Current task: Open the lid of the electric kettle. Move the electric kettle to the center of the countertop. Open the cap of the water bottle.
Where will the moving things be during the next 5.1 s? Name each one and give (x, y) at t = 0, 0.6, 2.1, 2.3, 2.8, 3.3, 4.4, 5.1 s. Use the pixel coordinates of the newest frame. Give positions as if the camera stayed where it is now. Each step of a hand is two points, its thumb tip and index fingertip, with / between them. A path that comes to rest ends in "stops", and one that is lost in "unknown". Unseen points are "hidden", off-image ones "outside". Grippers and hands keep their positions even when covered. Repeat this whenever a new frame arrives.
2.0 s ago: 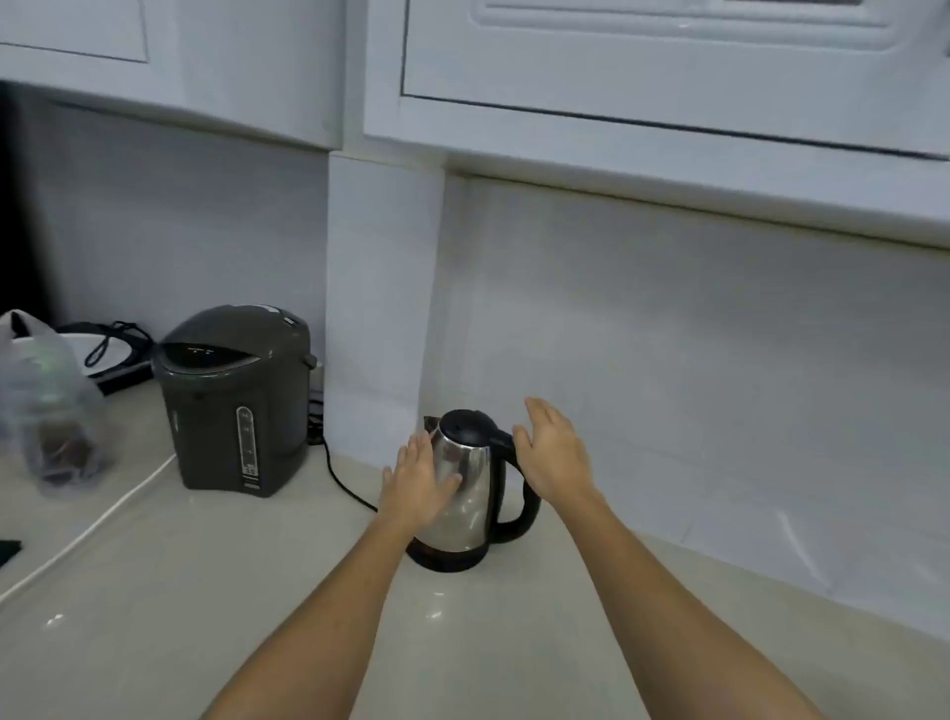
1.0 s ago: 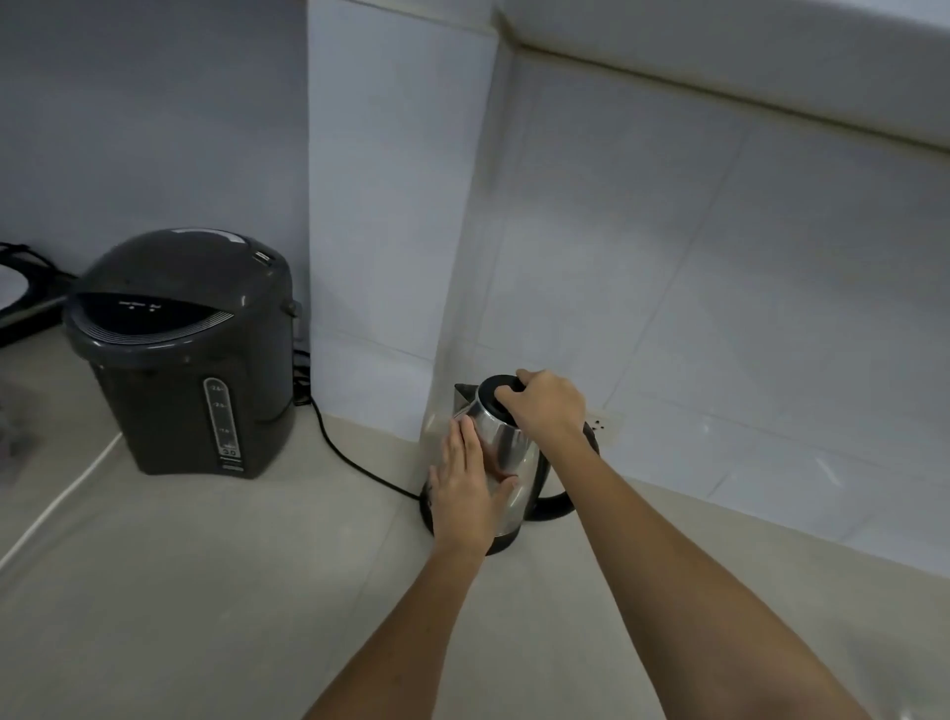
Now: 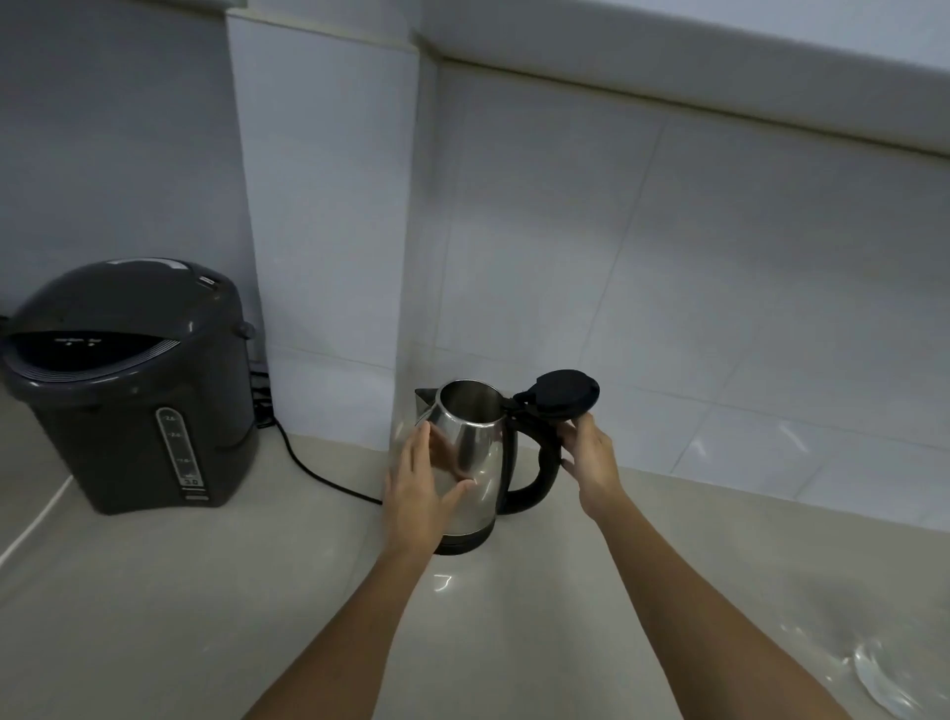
stainless steel electric kettle: (465, 468) (459, 463) (730, 595) (728, 594) (725, 594) (713, 591) stops
clear plastic water bottle: (913, 668) (913, 668) (913, 668) (913, 668) (913, 668) (913, 668) outside outside
left hand: (473, 479)/(420, 419) (471, 476)/(424, 427) (767, 628)/(702, 587) (766, 630)/(703, 588) (771, 636)/(703, 587) (749, 638)/(724, 606) outside/(949, 587) outside
right hand: (571, 405)/(547, 413) (538, 442)/(545, 432) (838, 586)/(834, 567) (838, 585)/(835, 569) (855, 596)/(847, 569) outside outside outside

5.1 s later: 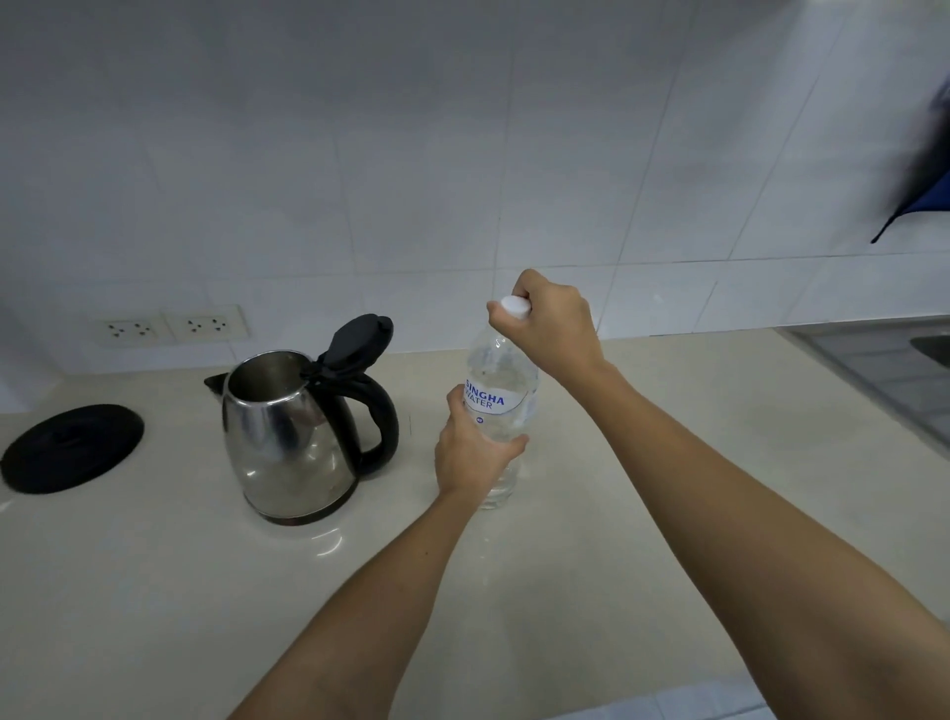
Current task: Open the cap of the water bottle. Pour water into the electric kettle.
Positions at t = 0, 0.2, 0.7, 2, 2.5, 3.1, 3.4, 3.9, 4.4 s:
clear plastic water bottle: (497, 411) (481, 433) (266, 511) (2, 575) (11, 572) (64, 545) (69, 548) (68, 540) (100, 504)
white bottle cap: (514, 306) (498, 317) (250, 361) outside outside outside (263, 549) (309, 626) (309, 627)
left hand: (525, 435)/(467, 390) (509, 462)/(450, 409) (302, 550)/(236, 451) (76, 597)/outside (80, 599)/outside (79, 601)/outside (84, 600)/outside (104, 584)/outside (106, 552)/(39, 498)
right hand: (494, 303)/(519, 307) (474, 314)/(504, 322) (211, 362)/(263, 374) outside outside outside (247, 556)/(268, 541) (296, 640)/(318, 604) (302, 412)/(308, 372)

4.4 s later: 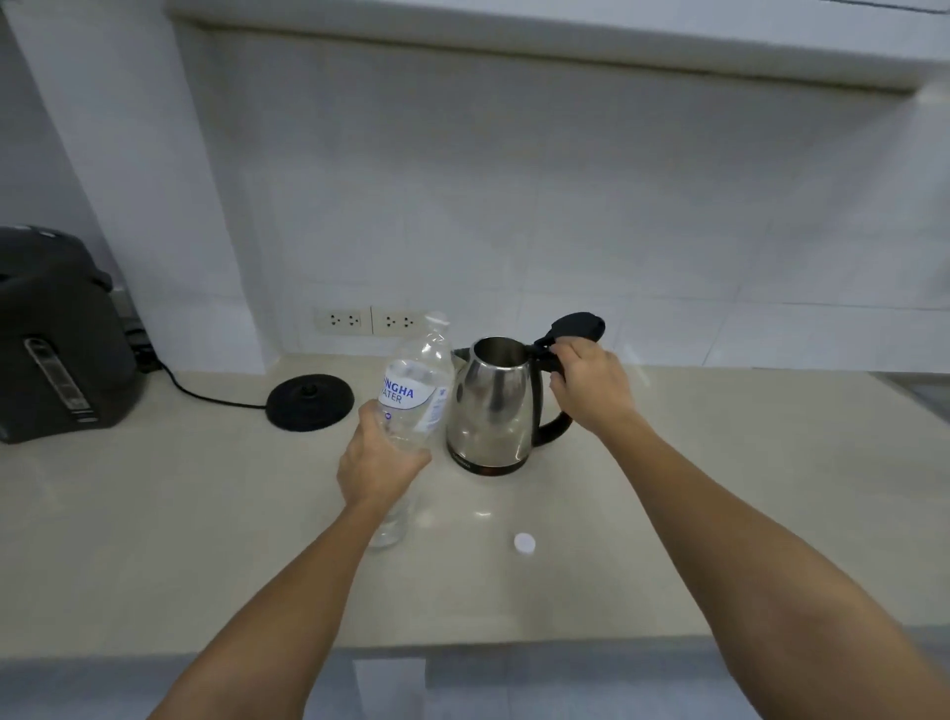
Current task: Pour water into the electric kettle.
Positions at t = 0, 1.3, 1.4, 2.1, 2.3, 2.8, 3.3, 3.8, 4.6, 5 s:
clear plastic water bottle: (407, 423) (392, 345) (392, 345) (397, 344) (397, 344) (393, 343) (394, 341) (393, 340) (392, 330) (392, 328)
left hand: (424, 451)/(382, 410) (386, 372)/(379, 314) (386, 372)/(380, 312) (386, 369)/(384, 312) (384, 368)/(382, 313) (380, 366)/(379, 311) (380, 368)/(378, 312) (379, 368)/(377, 311) (380, 358)/(378, 302) (379, 355)/(377, 298)
right hand: (560, 370)/(557, 345) (572, 374)/(573, 329) stops

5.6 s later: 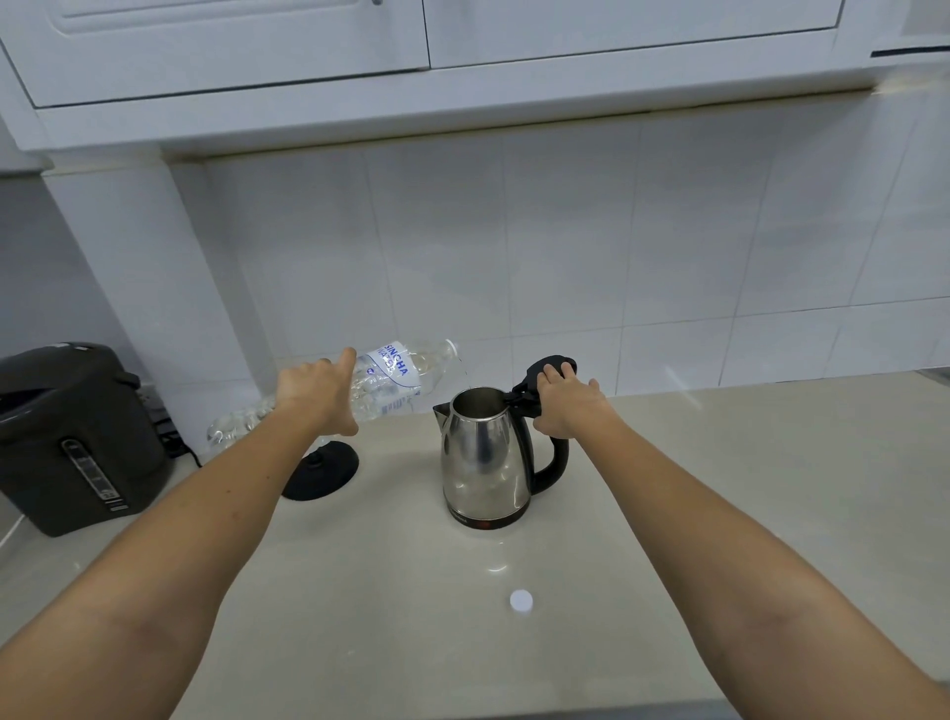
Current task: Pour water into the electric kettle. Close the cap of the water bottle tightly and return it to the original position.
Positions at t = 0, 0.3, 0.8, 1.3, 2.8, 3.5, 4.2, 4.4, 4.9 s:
clear plastic water bottle: (353, 390) (353, 388) (351, 390) (350, 389) (369, 406) (396, 489) stops
white bottle cap: (521, 600) (521, 600) (521, 600) (521, 600) (521, 600) (521, 600) (514, 597) (507, 582) (366, 391)
left hand: (346, 421)/(340, 363) (346, 419)/(339, 363) (343, 420)/(335, 364) (343, 419)/(336, 363) (367, 438)/(352, 383) (429, 513)/(377, 472) (422, 524)/(374, 494) (421, 525)/(373, 496) (420, 531)/(379, 507)
right hand: (545, 417)/(544, 372) (545, 417)/(544, 373) (544, 418)/(545, 372) (544, 419)/(544, 373) (540, 418)/(546, 373) (545, 426)/(544, 373) (511, 608)/(521, 582) (507, 582)/(510, 573) (372, 396)/(365, 385)

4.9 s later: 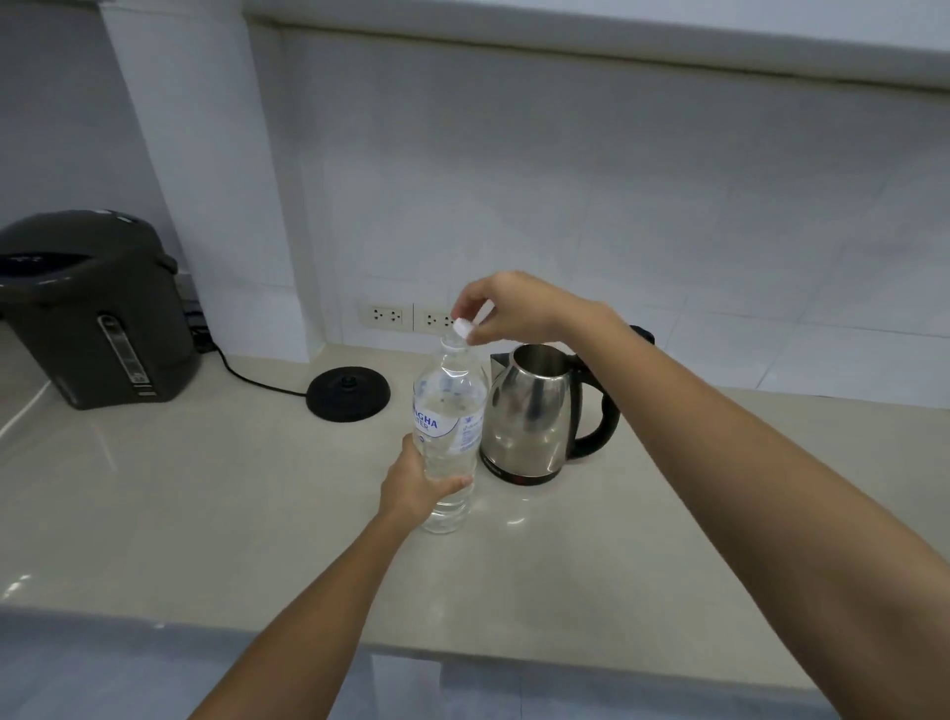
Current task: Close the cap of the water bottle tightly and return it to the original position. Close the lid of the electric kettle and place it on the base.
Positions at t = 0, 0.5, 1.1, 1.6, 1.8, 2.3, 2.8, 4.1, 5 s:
clear plastic water bottle: (448, 436) (447, 436) (448, 438) (445, 438) (453, 441) (625, 424) (727, 413) (727, 403) (727, 403)
white bottle cap: (462, 328) (452, 332) (453, 336) (454, 340) (473, 341) (671, 312) (778, 324) (771, 329) (771, 329)
left hand: (471, 477)/(428, 445) (471, 479)/(426, 448) (473, 478)/(428, 450) (465, 485)/(429, 446) (456, 493)/(434, 449) (628, 475)/(602, 424) (722, 449)/(684, 418) (538, 417)/(500, 391) (535, 420)/(488, 378)
right hand: (465, 335)/(454, 321) (463, 337)/(440, 330) (478, 346)/(465, 357) (432, 348)/(467, 343) (458, 348)/(482, 348) (651, 318)/(666, 320) (760, 330)/(773, 330) (623, 344)/(626, 333) (529, 343)/(539, 332)

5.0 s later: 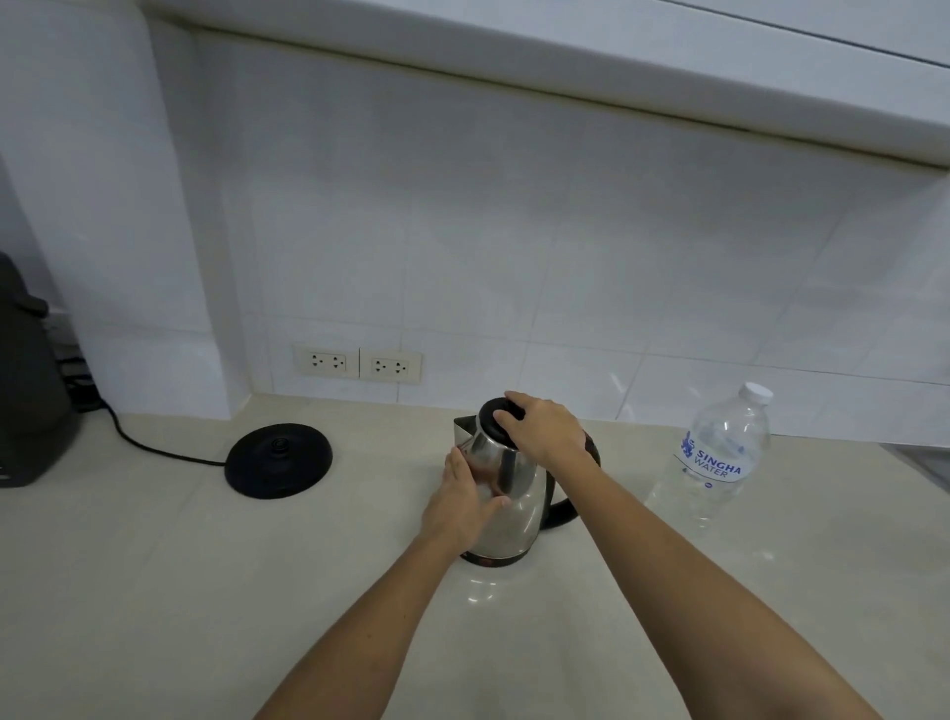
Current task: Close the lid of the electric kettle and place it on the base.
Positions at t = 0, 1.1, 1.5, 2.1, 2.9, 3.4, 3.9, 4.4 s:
stainless steel electric kettle: (502, 484) (502, 483) (498, 482) (425, 413) (292, 409) (289, 411) stops
left hand: (507, 494)/(450, 443) (507, 498)/(458, 447) (518, 512)/(473, 469) (438, 432)/(398, 397) (272, 418)/(258, 389) (265, 413)/(253, 381) (268, 424)/(236, 399) (270, 428)/(230, 390)
right hand: (500, 407)/(508, 390) (562, 432)/(579, 407) (574, 459)/(582, 456) (497, 380)/(508, 384) (341, 384)/(356, 390) (336, 388)/(348, 395) (335, 382)/(349, 357) (335, 391)/(342, 351)

